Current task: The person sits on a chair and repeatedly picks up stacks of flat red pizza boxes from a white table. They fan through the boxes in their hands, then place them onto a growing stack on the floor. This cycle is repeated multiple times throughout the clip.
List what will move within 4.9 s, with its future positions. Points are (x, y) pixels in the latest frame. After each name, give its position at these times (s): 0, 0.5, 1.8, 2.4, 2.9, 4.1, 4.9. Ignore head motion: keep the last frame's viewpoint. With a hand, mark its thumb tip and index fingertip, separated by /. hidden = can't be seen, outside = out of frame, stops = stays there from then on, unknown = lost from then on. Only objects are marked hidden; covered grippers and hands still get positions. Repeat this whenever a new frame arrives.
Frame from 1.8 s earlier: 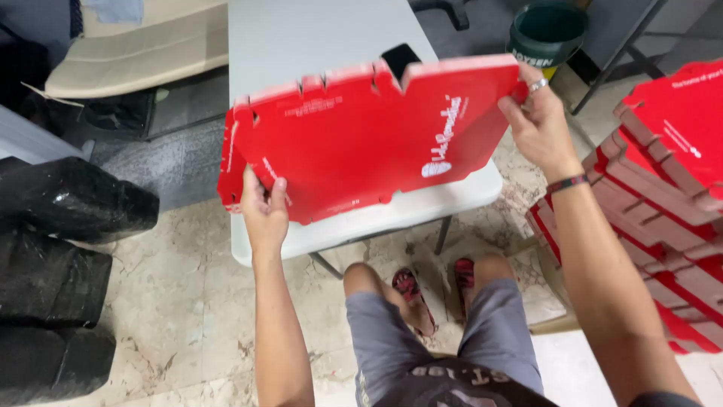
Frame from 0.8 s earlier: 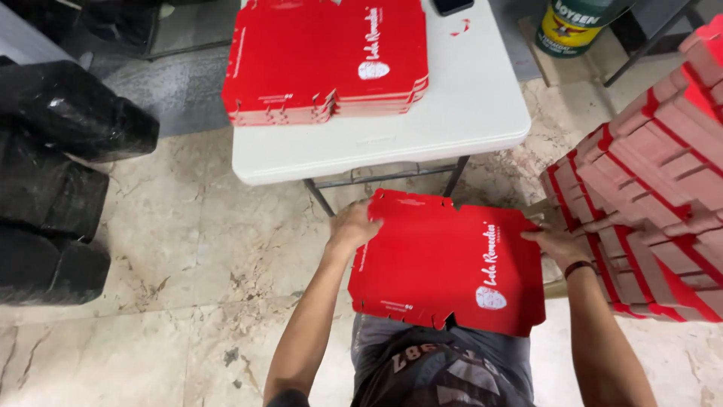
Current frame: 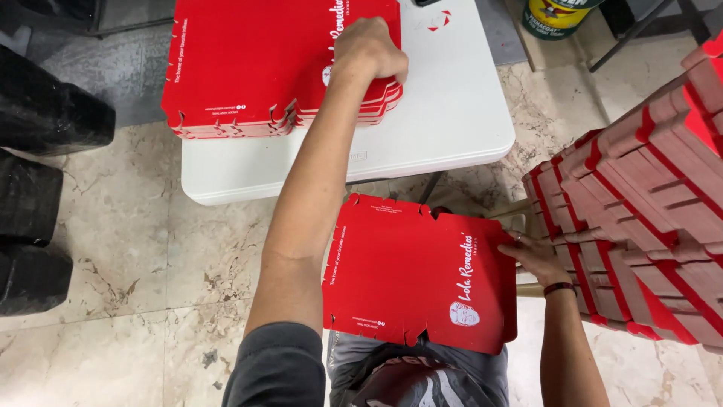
bundle of flat red pizza boxes: (418, 275) (419, 276) (419, 275) (428, 275) (435, 325) (427, 294) (401, 298)
stack of flat red pizza boxes: (285, 59) (285, 61) (295, 75) stops
left hand: (398, 82)/(383, 60) (393, 66)/(366, 67) (343, 259)/(329, 239) (365, 242)/(358, 237) (326, 332)/(314, 312) (351, 284)/(325, 283) (321, 272)/(325, 273)
right hand: (500, 246)/(505, 231) (499, 247)/(510, 234) (488, 284)/(489, 281) (494, 246)/(510, 254) (580, 354)/(564, 325) (502, 299)/(528, 330) (421, 212)/(433, 232)

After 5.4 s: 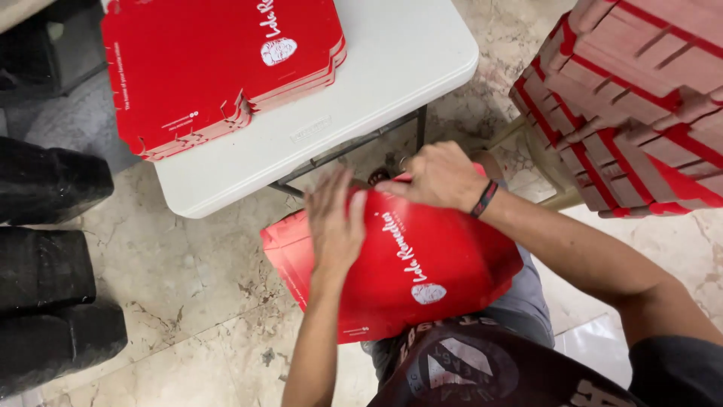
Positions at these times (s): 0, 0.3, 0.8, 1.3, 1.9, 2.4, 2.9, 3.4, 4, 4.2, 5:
bundle of flat red pizza boxes: (390, 266) (412, 273) (404, 274) (404, 274) (388, 265) stops
left hand: (362, 193)/(353, 169) (373, 216)/(377, 236) (346, 218)/(363, 245) (330, 233)/(349, 260) (327, 227)/(348, 248) (323, 236)/(344, 254) (332, 230)/(352, 248) stops
right hand: (383, 189)/(418, 183) (385, 246)/(428, 220) (489, 293)/(449, 252) (461, 272)/(435, 261) (452, 268)/(433, 234) (449, 263)/(429, 238) (448, 241)/(432, 237) (451, 270)/(430, 239) (445, 241)/(428, 236) (451, 276)/(428, 242) (440, 236)/(425, 233)

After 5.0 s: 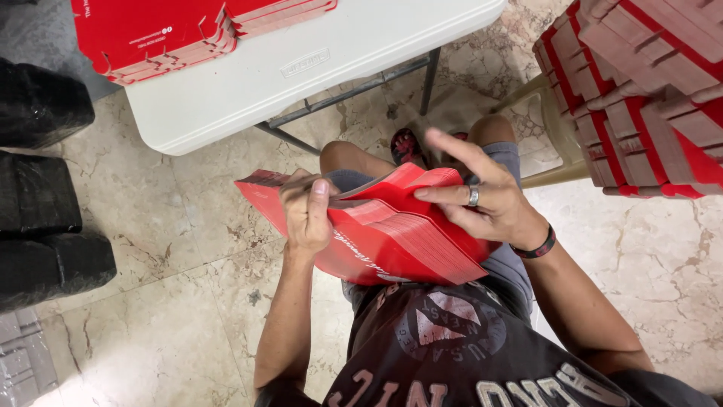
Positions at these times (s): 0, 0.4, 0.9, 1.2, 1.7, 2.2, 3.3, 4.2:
right hand: (436, 200)/(419, 195) (433, 235)/(419, 188) (432, 200)/(419, 188) (432, 237)/(424, 187) (433, 231)/(424, 191) (435, 244)/(418, 193) (424, 236)/(411, 202) (414, 243)/(408, 203)

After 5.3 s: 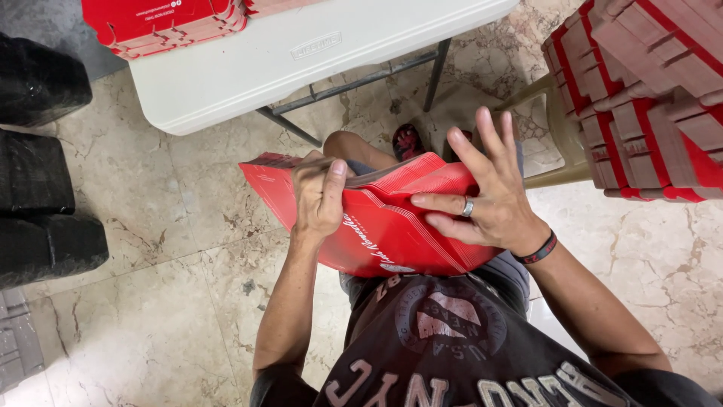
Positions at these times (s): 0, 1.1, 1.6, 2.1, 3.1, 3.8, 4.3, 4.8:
bundle of flat red pizza boxes: (373, 217) (397, 187) (422, 183) (416, 174) (597, 9) outside outside outside
left hand: (338, 164)/(353, 183) (453, 133)/(443, 96) unknown
right hand: (423, 211)/(410, 192) (482, 162)/(515, 136) (519, 163)/(526, 160) (564, 198)/(573, 178) outside outside outside outside

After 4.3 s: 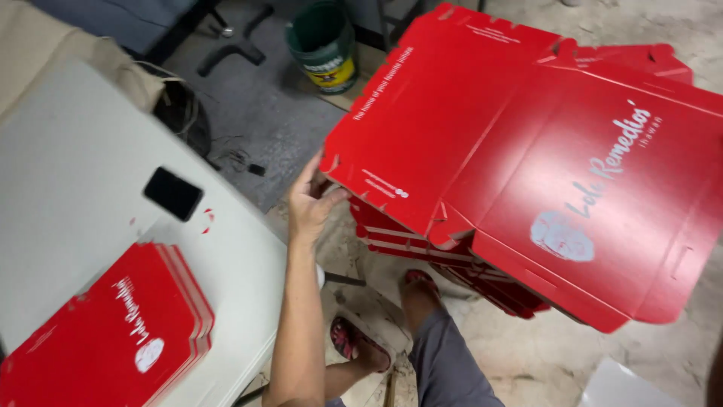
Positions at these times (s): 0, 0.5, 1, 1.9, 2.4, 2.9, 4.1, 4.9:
bundle of flat red pizza boxes: (520, 158) (504, 149) (505, 147) (522, 151) (513, 143) (510, 146) (519, 155) (521, 135)
left hand: (355, 191)/(326, 147) (358, 188)/(334, 155) (363, 192)/(342, 159) (342, 185)/(336, 161) (331, 112)/(320, 91) (386, 66)/(359, 107) (333, 196)/(340, 141) (342, 180)/(329, 167)
right hand: (699, 91)/(689, 110) outside outside (583, 311)/(635, 349) (707, 310)/(720, 272) (686, 285)/(700, 304) outside outside

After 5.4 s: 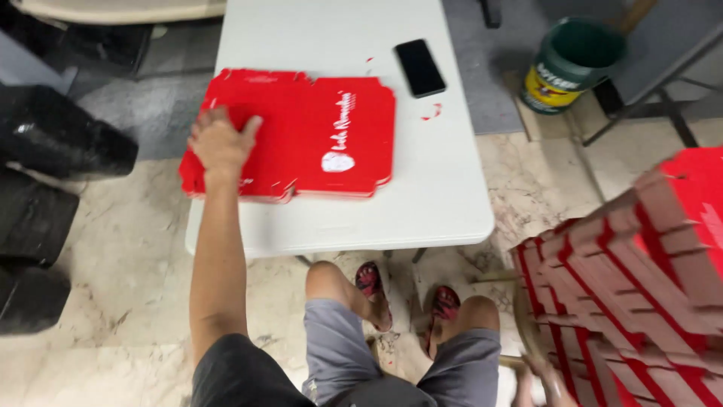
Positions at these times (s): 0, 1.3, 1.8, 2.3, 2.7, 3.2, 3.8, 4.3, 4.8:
stack of flat red pizza boxes: (291, 133) (274, 135) (284, 138) (292, 132) (293, 132) (296, 133) (291, 135) (298, 137) (315, 160)
left hand: (259, 120)/(224, 112) (238, 113)/(196, 112) (222, 105)/(209, 114) (225, 104)/(204, 107) (232, 105)/(202, 117) (238, 108)/(205, 119) (240, 114)/(205, 115) (233, 106)/(208, 112) (241, 147)/(218, 155)
right hand: (506, 371)/(520, 354) (415, 106)/(411, 115) (370, 120)/(389, 123) (371, 123)/(391, 126) (414, 87)/(440, 73) (401, 71)/(427, 61) (363, 137)/(384, 120) (374, 129)/(387, 121) (394, 143)/(402, 122)

